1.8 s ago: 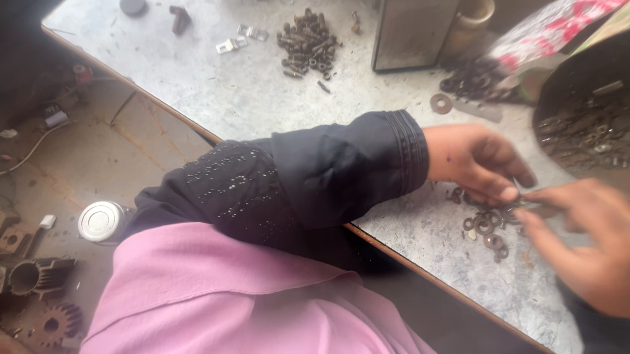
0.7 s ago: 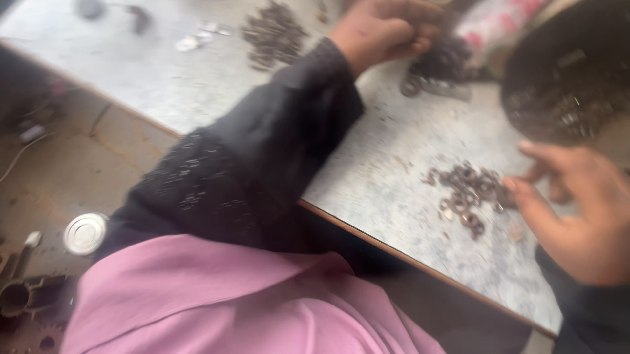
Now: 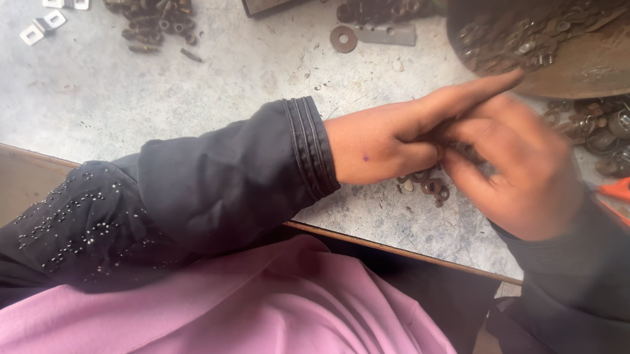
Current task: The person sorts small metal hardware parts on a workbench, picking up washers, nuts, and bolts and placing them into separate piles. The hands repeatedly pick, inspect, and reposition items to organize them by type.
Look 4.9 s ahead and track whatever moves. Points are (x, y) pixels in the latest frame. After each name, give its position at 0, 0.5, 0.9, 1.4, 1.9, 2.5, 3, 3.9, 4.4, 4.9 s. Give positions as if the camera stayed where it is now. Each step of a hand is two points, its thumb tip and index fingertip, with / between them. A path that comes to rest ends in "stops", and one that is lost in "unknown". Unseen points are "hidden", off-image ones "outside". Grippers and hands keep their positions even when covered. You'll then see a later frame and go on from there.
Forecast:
bunch of rusty washers: (429, 184) (429, 184) (429, 184) (458, 175) (482, 172) (504, 170) (547, 121) stops
handful of mixed nuts, bolts and washers: hidden hidden hidden hidden hidden hidden hidden hidden (509, 46) (497, 41)
left hand: (413, 156)/(495, 76) (382, 151)/(428, 101) (399, 161)/(438, 126) (451, 90)/(482, 67) (423, 75)/(441, 53) (426, 83)/(445, 62) (425, 86)/(444, 66) (426, 88)/(444, 68) (428, 82)/(444, 61) (422, 84)/(444, 60)
right hand: (444, 157)/(450, 130) (449, 196)/(447, 170) (483, 158)/(489, 136) (473, 163)/(480, 143) (430, 155)/(424, 129) (490, 171)/(492, 155) (495, 212)/(490, 198) (538, 158)/(524, 146) (541, 109)/(534, 90) (517, 70)/(505, 40)

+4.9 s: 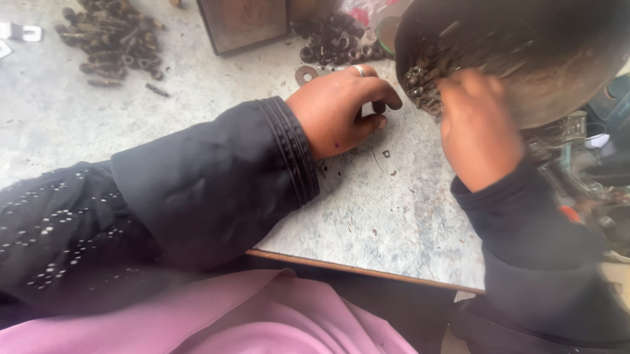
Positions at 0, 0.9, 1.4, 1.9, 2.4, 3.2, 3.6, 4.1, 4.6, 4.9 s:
handful of mixed nuts, bolts and washers: (435, 87) (398, 163) stops
thin dark screw: hidden (393, 171) (393, 171) (393, 171) (393, 175) (399, 170) (425, 156) (410, 167) (407, 166) (402, 114)
small rusty washer: hidden (407, 182) (407, 182) (407, 182) hidden hidden (409, 177) (407, 186) (413, 185) (523, 164)
left hand: (378, 119)/(395, 100) (369, 128)/(397, 122) (368, 138)/(391, 129) (377, 185)/(381, 166) (375, 198)/(394, 172) (400, 193)/(395, 191) (395, 188)/(394, 175) (395, 191)/(406, 175) (399, 180)/(406, 171) (383, 137)/(395, 121)
right hand: (452, 109)/(441, 84) (456, 163)/(430, 151) (456, 172)/(438, 166) (434, 196)/(437, 187) (416, 213)/(420, 192) (418, 202)/(424, 182) (412, 191)/(423, 174) (407, 216)/(419, 181) (415, 207)/(428, 195) (519, 176)/(541, 162)

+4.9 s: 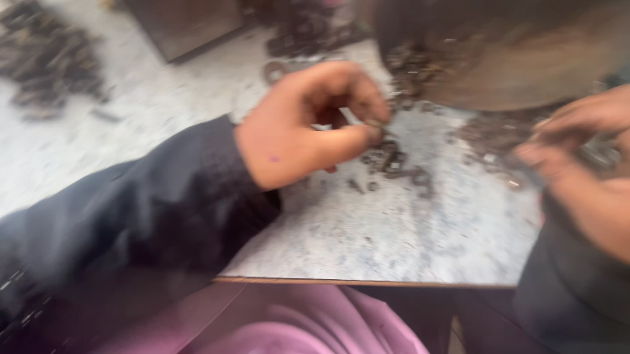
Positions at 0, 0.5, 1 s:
thin dark screw: (380, 129) (367, 117) (362, 107)
left hand: (369, 137)/(382, 117) (352, 113)/(357, 100) (345, 101)/(345, 88)
right hand: (527, 157)/(552, 140) (580, 224)/(594, 196) (572, 234)/(596, 193)

